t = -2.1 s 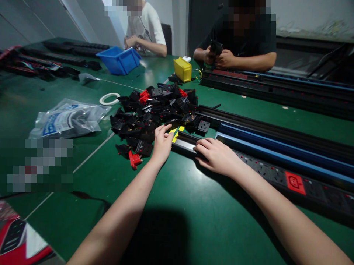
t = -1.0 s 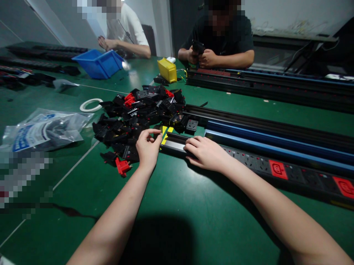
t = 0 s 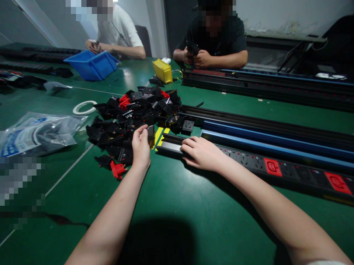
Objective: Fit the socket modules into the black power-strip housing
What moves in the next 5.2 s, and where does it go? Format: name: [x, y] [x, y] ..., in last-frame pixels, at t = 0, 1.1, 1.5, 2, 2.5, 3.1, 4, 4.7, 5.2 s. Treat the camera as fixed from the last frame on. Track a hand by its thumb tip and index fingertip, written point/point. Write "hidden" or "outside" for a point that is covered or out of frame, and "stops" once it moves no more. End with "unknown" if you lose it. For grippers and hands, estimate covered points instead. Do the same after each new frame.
black socket module: [150, 133] [160, 139] [160, 140] [158, 140] [158, 140] [158, 140] [175, 144] [179, 146] [180, 146]
left hand: [146, 130]/[147, 127] [155, 132]/[160, 131] [160, 135]/[161, 129] [163, 137]/[160, 129] [163, 137]/[160, 129] [164, 137]/[159, 129] [170, 140]/[167, 144] [161, 134]/[164, 140] [161, 134]/[163, 140]
right hand: [184, 158]/[183, 153] [184, 158]/[183, 153] [184, 158]/[184, 153] [185, 157]/[180, 145] [185, 158]/[187, 139] [185, 158]/[187, 141] [185, 158]/[184, 138] [184, 158]/[173, 140] [184, 158]/[171, 141]

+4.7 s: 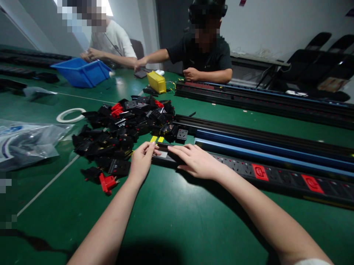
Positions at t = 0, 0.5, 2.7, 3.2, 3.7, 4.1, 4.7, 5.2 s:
black socket module: hidden hidden [132, 138] [135, 140] [139, 140] [142, 141] [147, 141] [147, 140]
row of black and red socket modules: [260, 172] [261, 172] [273, 175] stops
left hand: [156, 143]/[158, 149] [155, 143]/[158, 149] [148, 147]/[128, 132] [149, 147]/[138, 139] [148, 147]/[139, 141] [147, 148]/[140, 141] [146, 146]/[140, 140] [152, 145]/[142, 136]
right hand: [179, 167]/[168, 149] [179, 167]/[166, 150] [178, 167]/[178, 161] stops

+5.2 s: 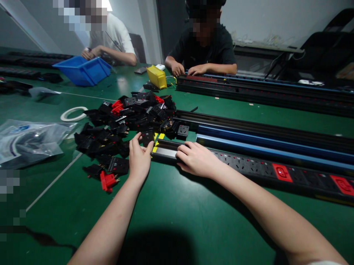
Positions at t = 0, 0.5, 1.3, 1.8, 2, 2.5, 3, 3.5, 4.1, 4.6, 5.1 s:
black socket module: [147, 137] [148, 139] [146, 141] [149, 145] [149, 145] [149, 144] [154, 146] stops
left hand: [152, 142]/[142, 133] [153, 142]/[148, 136] [142, 136]/[141, 130] [139, 137]/[148, 137] [139, 137]/[148, 136] [139, 135]/[149, 135] [150, 138]/[155, 135] [153, 140]/[154, 135] [155, 141]/[154, 135] [159, 142]/[157, 135] [160, 143]/[156, 135]
right hand: [179, 164]/[179, 158] [179, 163]/[179, 158] [179, 163]/[180, 158] [179, 164]/[179, 158] [179, 163]/[180, 158] [179, 163]/[179, 158] [179, 163]/[179, 158] [179, 163]/[182, 143] stops

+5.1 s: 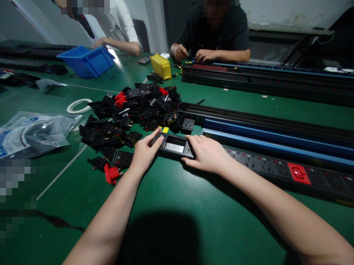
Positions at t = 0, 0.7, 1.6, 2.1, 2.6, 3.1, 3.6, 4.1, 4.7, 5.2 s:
black socket module: [160, 141] [160, 142] [167, 143] [178, 145] [180, 148] [181, 147] [180, 147] hidden hidden hidden
row of black and red socket modules: [299, 173] [299, 173] [299, 173] [299, 173] [299, 173] [302, 173] [301, 173] [315, 177] stops
left hand: [163, 137]/[160, 128] [163, 137]/[160, 128] [166, 140]/[159, 137] [168, 140]/[170, 144] [163, 136]/[165, 141] [161, 136]/[163, 140] [161, 136]/[163, 140] [161, 135]/[163, 140] [156, 134]/[147, 125] [156, 134]/[150, 126]
right hand: [184, 158]/[186, 138] [184, 158]/[186, 139] [184, 158]/[186, 138] [184, 158]/[180, 134] [187, 159]/[173, 141] [185, 159]/[171, 144] [186, 157]/[170, 146] [184, 159]/[180, 151] stops

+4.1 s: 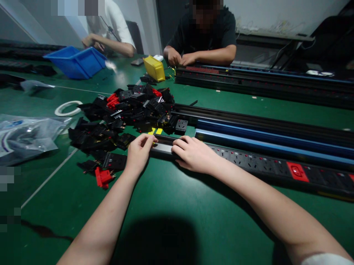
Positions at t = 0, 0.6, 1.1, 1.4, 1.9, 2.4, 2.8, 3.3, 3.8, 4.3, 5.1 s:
black socket module: hidden hidden hidden [143, 134] [149, 132] [147, 132] [147, 130] [145, 133] [143, 130] [143, 137] [148, 140]
left hand: [154, 137]/[156, 141] [149, 136]/[140, 127] [149, 136]/[143, 128] [148, 136]/[145, 132] [148, 135]/[144, 134] [152, 136]/[145, 135] [149, 137]/[144, 128] [149, 135]/[146, 126] [145, 131]/[139, 125] [140, 131]/[142, 126] [146, 133]/[146, 129]
right hand: [177, 160]/[174, 152] [177, 160]/[175, 153] [177, 159]/[175, 154] [177, 158]/[175, 153] [177, 158]/[175, 153] [177, 158]/[175, 153] [177, 159]/[175, 153] [177, 158]/[175, 154] [177, 158]/[175, 153] [177, 158]/[175, 153] [178, 158]/[171, 142]

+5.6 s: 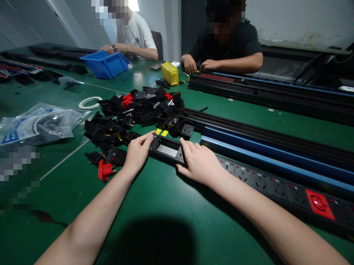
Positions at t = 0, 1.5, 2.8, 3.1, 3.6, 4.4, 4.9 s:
black socket module: [154, 143] [166, 147] [173, 149] [172, 150] [175, 148] hidden hidden
row of black and red socket modules: [320, 204] [320, 204] [320, 204] [320, 204] [324, 206] [340, 213] [341, 212]
left hand: [153, 135]/[156, 132] [166, 144]/[158, 146] [166, 144]/[167, 143] [166, 145]/[157, 143] [165, 144]/[159, 144] [162, 140]/[158, 139] [158, 139]/[155, 138]
right hand: [179, 164]/[181, 139] [179, 163]/[182, 139] [179, 164]/[178, 139] [179, 164]/[173, 141] [178, 164]/[165, 147] [179, 162]/[176, 155] [178, 162]/[176, 156]

